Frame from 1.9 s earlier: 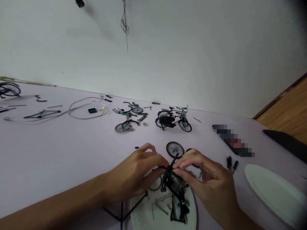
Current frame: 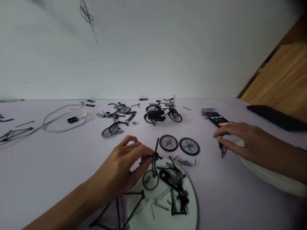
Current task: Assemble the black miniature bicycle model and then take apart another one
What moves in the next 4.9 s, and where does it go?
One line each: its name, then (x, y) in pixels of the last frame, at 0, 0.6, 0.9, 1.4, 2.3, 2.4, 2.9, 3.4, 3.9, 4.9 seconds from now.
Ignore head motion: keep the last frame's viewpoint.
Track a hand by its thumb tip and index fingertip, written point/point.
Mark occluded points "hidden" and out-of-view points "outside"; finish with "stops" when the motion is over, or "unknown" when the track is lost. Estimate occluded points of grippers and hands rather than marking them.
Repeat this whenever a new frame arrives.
black miniature front fork with fender: (155, 157) (158, 159) (157, 158) (157, 159) (158, 161) (158, 161) (158, 162) (159, 164) stops
long black precision screwdriver: hidden (232, 149) (202, 137) (183, 157) (184, 164) (184, 163) (185, 163) (183, 162) stops
left hand: (151, 158)/(155, 158) (153, 159)/(157, 160) (152, 158)/(154, 158) (152, 158)/(155, 160) (151, 162)/(157, 164) (151, 162)/(157, 164) (151, 163)/(156, 165) (152, 165)/(157, 167) stops
right hand: (218, 141)/(215, 138) (228, 149)/(226, 149) (200, 142)/(196, 140) (182, 161)/(178, 159) (180, 165)/(174, 162) (180, 165)/(174, 162) (180, 165)/(173, 162) (178, 164)/(175, 166) (177, 164)/(183, 171) (177, 166)/(180, 167)

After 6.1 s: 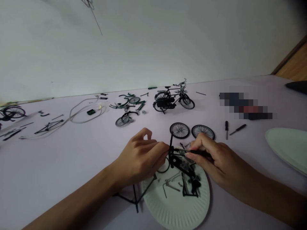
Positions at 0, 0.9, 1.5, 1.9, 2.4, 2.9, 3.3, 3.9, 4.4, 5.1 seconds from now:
black miniature front fork with fender: (171, 150) (162, 142) (151, 136) stops
long black precision screwdriver: (196, 152) (206, 149) (205, 144) (204, 137) (205, 131) (212, 141) (209, 153) (208, 149) (209, 144) hidden
silver miniature handlebar: hidden hidden hidden (200, 152) (200, 152) (200, 152) (200, 152) (200, 145) (198, 142) (200, 145)
left hand: (164, 150)/(167, 152) (159, 142)/(157, 142) (143, 133)/(146, 131) (127, 134)/(129, 135) (151, 147)/(156, 134) (152, 141)/(158, 135) (167, 152)/(167, 151) (169, 149)/(170, 153) (165, 147)/(169, 148) (144, 135)/(144, 137)
right hand: (187, 152)/(192, 154) (188, 146)/(199, 158) (190, 144)/(193, 149) (194, 139)/(195, 138) (200, 133)/(195, 125) (201, 140)/(189, 136) (205, 154)/(190, 147) (202, 151)/(186, 144) (200, 146)/(187, 140) (201, 149)/(189, 143)

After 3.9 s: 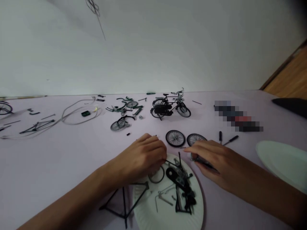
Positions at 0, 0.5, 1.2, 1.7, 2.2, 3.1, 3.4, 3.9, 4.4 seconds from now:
silver miniature handlebar: (196, 158) (194, 156) (196, 159) (197, 162) (188, 166) (186, 169) (187, 170) (188, 173) (182, 171)
tiny black handlebar grip: (136, 156) (136, 156) (136, 156) (137, 156) (174, 172) (175, 175) (176, 177) (179, 181) (171, 172)
left hand: (165, 161)/(165, 165) (161, 159)/(165, 161) (139, 145)/(140, 147) (135, 156)/(136, 157) (174, 174)/(177, 171) (173, 179)/(177, 170) (173, 181)/(177, 175) (176, 181)/(182, 178) (172, 176)/(173, 165)
right hand: (197, 164)/(182, 156) (196, 159)/(183, 152) (197, 163)/(185, 156) (195, 164)/(190, 162) (183, 166)/(186, 168) (184, 169)/(186, 169) (183, 169)/(187, 169) (184, 167)/(188, 167) (180, 177)/(174, 157)

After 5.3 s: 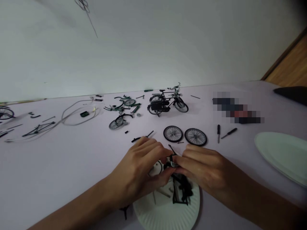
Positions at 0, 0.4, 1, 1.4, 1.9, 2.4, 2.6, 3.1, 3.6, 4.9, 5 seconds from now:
silver miniature handlebar: (171, 163) (174, 161) (185, 140) (189, 142) (181, 151) (179, 153) (179, 154) (182, 149) (182, 148) (180, 161) (178, 167)
tiny black handlebar grip: hidden hidden (179, 138) (183, 138) (183, 140) (179, 145) (178, 145) (183, 139) (188, 137) (186, 144) hidden
tiny black handlebar grip: (127, 132) (127, 132) (129, 132) (135, 133) (165, 156) (167, 159) (166, 161) (165, 154) (168, 153) (168, 165) (167, 168)
left hand: (172, 167)/(172, 160) (165, 162)/(165, 150) (128, 133)/(130, 134) (135, 136)/(135, 135) (164, 159)/(164, 162) (167, 162)/(167, 164) (165, 165)/(168, 166) (165, 157)/(176, 160) (167, 154)/(172, 151) (165, 163)/(171, 164) (165, 165)/(170, 168)
right hand: (176, 169)/(175, 171) (177, 166)/(174, 165) (188, 143)/(179, 146) (183, 147)/(177, 147) (179, 154)/(178, 154) (177, 157)/(178, 160) (176, 159)/(176, 161) (180, 154)/(181, 148) (181, 150)/(181, 146) (179, 166)/(176, 135) (180, 175)/(172, 157)

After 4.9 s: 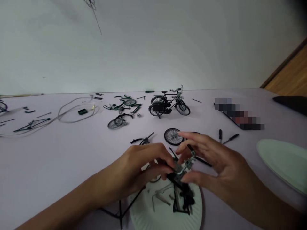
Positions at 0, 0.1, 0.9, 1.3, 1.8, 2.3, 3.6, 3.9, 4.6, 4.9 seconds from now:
silver miniature handlebar: (185, 166) (182, 172) (181, 180) (180, 176) (179, 162) (180, 164) (179, 162) (179, 162) (184, 165) (184, 165)
tiny black handlebar grip: (172, 170) (171, 174) (169, 174) (168, 163) (169, 151) (170, 153) hidden hidden hidden hidden
left hand: (168, 168)/(174, 169) (168, 170)/(173, 174) (170, 172)/(172, 171) (169, 160)/(175, 161) (178, 163)/(178, 147) (178, 167)/(178, 149) (171, 160)/(174, 157) (170, 161)/(170, 158) (170, 166)/(170, 166) (171, 165)/(167, 166)
right hand: (183, 172)/(180, 138) (183, 181)/(176, 162) (193, 177)/(179, 161) (201, 180)/(182, 157) (193, 166)/(181, 149) (191, 166)/(184, 149) (184, 155)/(185, 147) (187, 158)/(191, 155) (187, 163)/(193, 167) (186, 164)/(194, 169)

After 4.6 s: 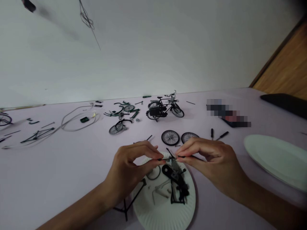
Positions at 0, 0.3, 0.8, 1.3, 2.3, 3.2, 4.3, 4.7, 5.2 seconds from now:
black miniature front fork with fender: (145, 141) (145, 141) (145, 141) (145, 141) (141, 138) (140, 139) (148, 136) (157, 148) (160, 149)
silver miniature handlebar: (171, 159) (171, 159) (170, 159) (173, 158) (209, 132) (206, 132) stops
black miniature bicycle frame: (127, 201) (127, 201) (127, 201) (127, 201) (127, 201) (117, 197) (177, 129) (188, 140) (186, 146)
left hand: (165, 164)/(164, 163) (166, 163)/(162, 163) (164, 162)/(159, 163) (154, 151)/(153, 143) (141, 142)/(143, 137) (139, 142)/(144, 139) (144, 139)/(151, 136) (152, 146)/(163, 144) (156, 149)/(165, 149)
right hand: (179, 160)/(183, 162) (178, 161)/(184, 164) (176, 162)/(182, 164) (176, 157)/(177, 158) (200, 134)/(197, 133) (151, 184)/(144, 184) (187, 132)/(181, 131) (180, 145)/(177, 143) (179, 152)/(177, 147)

